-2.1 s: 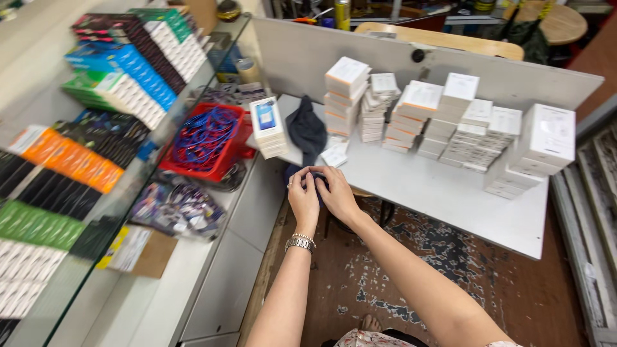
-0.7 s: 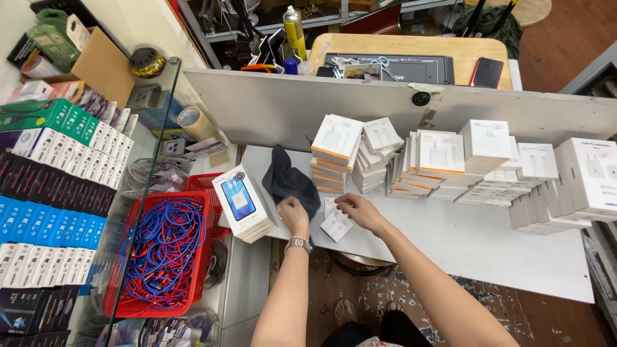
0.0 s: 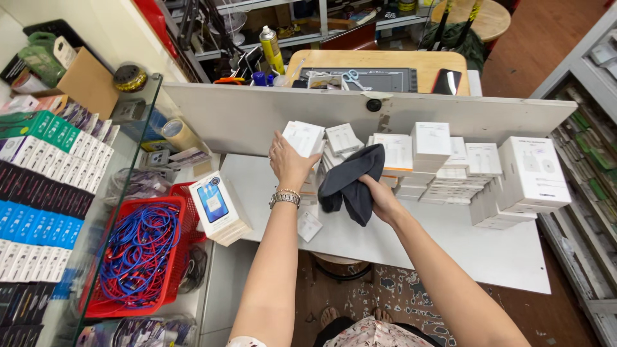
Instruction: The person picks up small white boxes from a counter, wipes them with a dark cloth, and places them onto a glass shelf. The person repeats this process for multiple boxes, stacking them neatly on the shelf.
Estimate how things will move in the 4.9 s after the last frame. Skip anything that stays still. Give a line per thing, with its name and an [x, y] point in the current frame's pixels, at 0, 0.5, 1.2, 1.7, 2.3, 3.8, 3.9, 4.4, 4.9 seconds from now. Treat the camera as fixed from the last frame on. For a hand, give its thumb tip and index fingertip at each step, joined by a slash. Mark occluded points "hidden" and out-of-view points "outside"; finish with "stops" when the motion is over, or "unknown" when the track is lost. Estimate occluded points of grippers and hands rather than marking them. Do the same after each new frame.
dark cloth: [351, 183] [356, 169] [336, 187] [357, 182] [348, 206] [421, 189] stops
white box with orange edge: [303, 139] [331, 168] [325, 194] [328, 195] [325, 191] [357, 189] stops
stack of orange-edged white boxes: [392, 175] [392, 175] [392, 175] [392, 175] [392, 175] [392, 175] [392, 175] [380, 149] [372, 145]
stack of small white boxes: [340, 147] [340, 147] [340, 147] [340, 147] [340, 147] [340, 147] [340, 147] [343, 133] [336, 129]
left hand: [317, 153]/[273, 129] [340, 187]/[315, 168] [331, 194]/[322, 176] [327, 199]/[314, 181] [314, 187]/[318, 189] [347, 197]/[337, 192] [345, 192]/[332, 184] [340, 177]/[327, 167] [335, 179]/[327, 167]
right hand: [360, 174]/[351, 174] [350, 158]/[349, 152] [328, 185]/[342, 153] [350, 172]/[349, 168] [348, 204]/[351, 182] [388, 183]/[386, 177] [386, 184]/[385, 176] [380, 181]/[381, 175] [375, 180]/[375, 175]

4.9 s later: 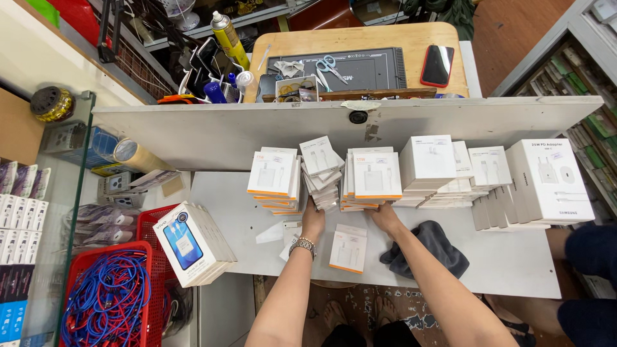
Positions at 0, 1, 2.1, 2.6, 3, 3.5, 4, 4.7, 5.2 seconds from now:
stack of Samsung adapter boxes: [542, 185] [542, 185] [542, 185] [542, 185] [542, 185] [542, 185] [474, 195] [484, 240] [424, 276]
stack of orange-edged white boxes: [366, 193] [341, 214] stops
stack of small white boxes: [321, 172] [301, 181] stops
tall stack of white boxes: [427, 169] [427, 169] [394, 176] [390, 178] [385, 195] stops
stack of white cable boxes: [457, 173] [457, 173] [423, 184] [419, 180] [412, 198] stops
left hand: [321, 210]/[310, 195] [326, 215]/[320, 217] [379, 222]/[365, 204] [378, 220]/[358, 204] [385, 216]/[378, 216] [437, 211]/[432, 210] [451, 204]/[453, 206] [452, 246]/[457, 247] [387, 289]/[397, 277]
right hand: [367, 210]/[367, 203] [375, 212]/[377, 200] [415, 220]/[419, 212] [405, 215]/[410, 207] [422, 215]/[419, 207] [499, 221]/[487, 220] [499, 215]/[482, 211] [501, 269]/[477, 259] [444, 307]/[427, 288]

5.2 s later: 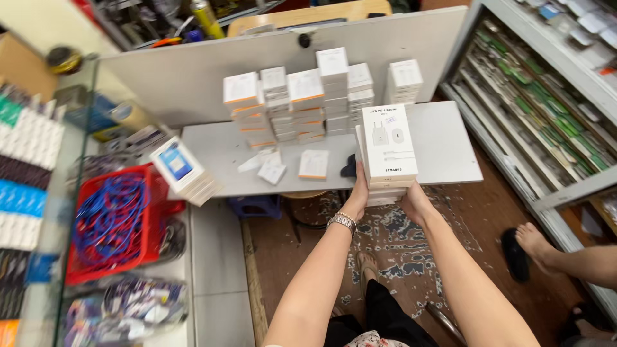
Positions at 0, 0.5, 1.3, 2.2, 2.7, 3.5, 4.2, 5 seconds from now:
dark cloth: [349, 168] [349, 168] [349, 168] [349, 168] [349, 168] [397, 139] [358, 121] [366, 110]
white box with orange edge: [306, 86] [306, 86] [306, 86] [306, 86] [306, 86] [306, 86] [312, 110] [326, 125]
stack of Samsung adapter boxes: [388, 150] [262, 155] [200, 112] [220, 108] stops
left hand: [359, 162]/[372, 165] [260, 169]/[279, 165] [205, 142]/[215, 142] [228, 152]/[237, 149] [266, 147]/[275, 146] [309, 92]/[314, 102] [315, 140]/[303, 131] [334, 142]/[326, 134]
right hand: [403, 168]/[395, 170] [304, 162]/[297, 168] [244, 127]/[244, 133] [255, 122]/[257, 133] [275, 136]/[271, 138] [360, 169]/[366, 143] [349, 110]/[355, 104] [340, 123]/[337, 108]

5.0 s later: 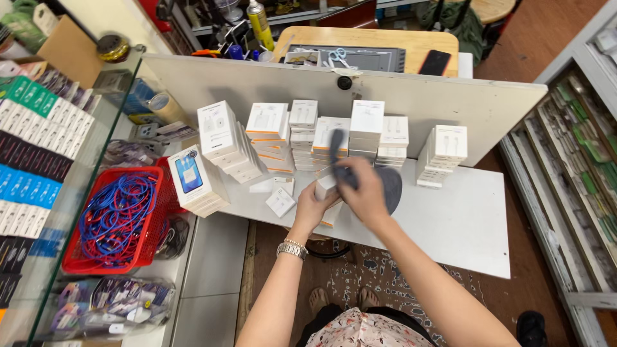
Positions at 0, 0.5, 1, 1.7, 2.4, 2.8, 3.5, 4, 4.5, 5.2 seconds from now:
dark cloth: [371, 181] [378, 189] [336, 183] [383, 194] [406, 203] [406, 203] [406, 203] [395, 198] [368, 171] [392, 190]
white box with orange edge: [330, 217] [330, 217] [330, 217] [330, 217] [330, 217] [326, 212] [328, 205] [328, 205] hidden hidden
white box with orange edge: [327, 186] [340, 182] [334, 187] [333, 172] [328, 194] [322, 188] [323, 182] stops
white box with orange edge: [329, 133] [329, 133] [329, 133] [329, 133] [329, 133] [329, 133] [334, 137] [335, 166] [339, 178] [350, 177]
left hand: [336, 196]/[330, 184] [343, 191]/[336, 177] [342, 187]/[339, 173] [330, 171]/[316, 154] [324, 197]/[315, 186] [318, 203]/[318, 202] [320, 145]/[316, 144] [330, 182]/[324, 170] [345, 186]/[339, 171] [346, 190]/[340, 172]
right hand: [343, 183]/[343, 167] [385, 156]/[382, 153] [343, 178]/[336, 163] [398, 144]/[386, 158] [341, 202]/[350, 194] [334, 202]/[345, 198] [352, 150]/[354, 155] [405, 190]/[431, 185] [354, 190]/[348, 169] [375, 179]/[364, 163]

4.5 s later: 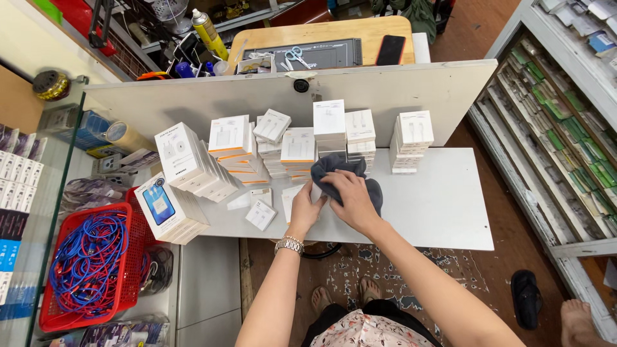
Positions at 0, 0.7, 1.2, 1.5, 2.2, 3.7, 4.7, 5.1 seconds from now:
dark cloth: [347, 180] [373, 196] [358, 198] [363, 208] [392, 200] [392, 200] [392, 200] hidden
white box with orange edge: hidden hidden hidden hidden hidden [309, 218] outside outside
white box with orange edge: [292, 201] [292, 201] [292, 201] [292, 201] hidden [300, 213] outside outside
white box with orange edge: [317, 191] [329, 190] [328, 191] [319, 190] [301, 198] [302, 202] outside outside
left hand: [327, 197]/[319, 181] [327, 201]/[320, 183] [327, 200]/[324, 189] [315, 193]/[315, 186] [296, 199]/[288, 199] [295, 210]/[304, 213] outside outside
right hand: [335, 201]/[326, 181] [354, 188]/[342, 173] [358, 186]/[351, 166] [356, 202]/[345, 181] [319, 203]/[317, 191] [319, 205]/[323, 207] outside outside

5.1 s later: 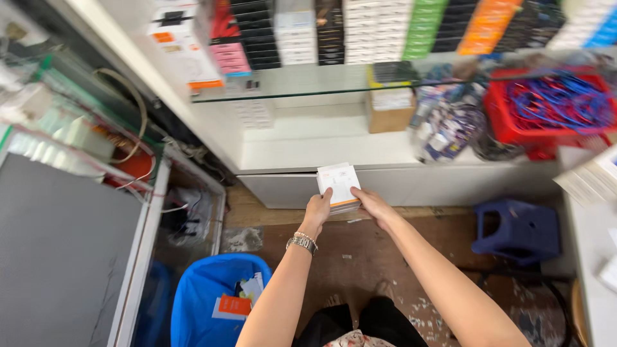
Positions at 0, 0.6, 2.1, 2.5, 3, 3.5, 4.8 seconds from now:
white box with orange edge: [341, 205] [265, 157] [250, 134] [250, 132] [250, 132] [250, 132] hidden
white box with orange edge: [340, 198] [265, 155] [250, 131] [250, 128] [250, 128] [250, 128] hidden
white box with orange edge: [338, 184] [257, 147] [249, 127] [250, 124] [250, 124] [250, 124] hidden
left hand: [330, 188]/[330, 200] [263, 163]/[273, 168] [250, 140]/[256, 139] [257, 147]/[261, 152] [276, 131]/[279, 131] [338, 130]/[340, 132] outside
right hand: [354, 189]/[349, 193] [275, 149]/[281, 151] [263, 134]/[265, 134] [266, 137]/[277, 138] [281, 127]/[279, 126] [347, 133]/[343, 130] outside

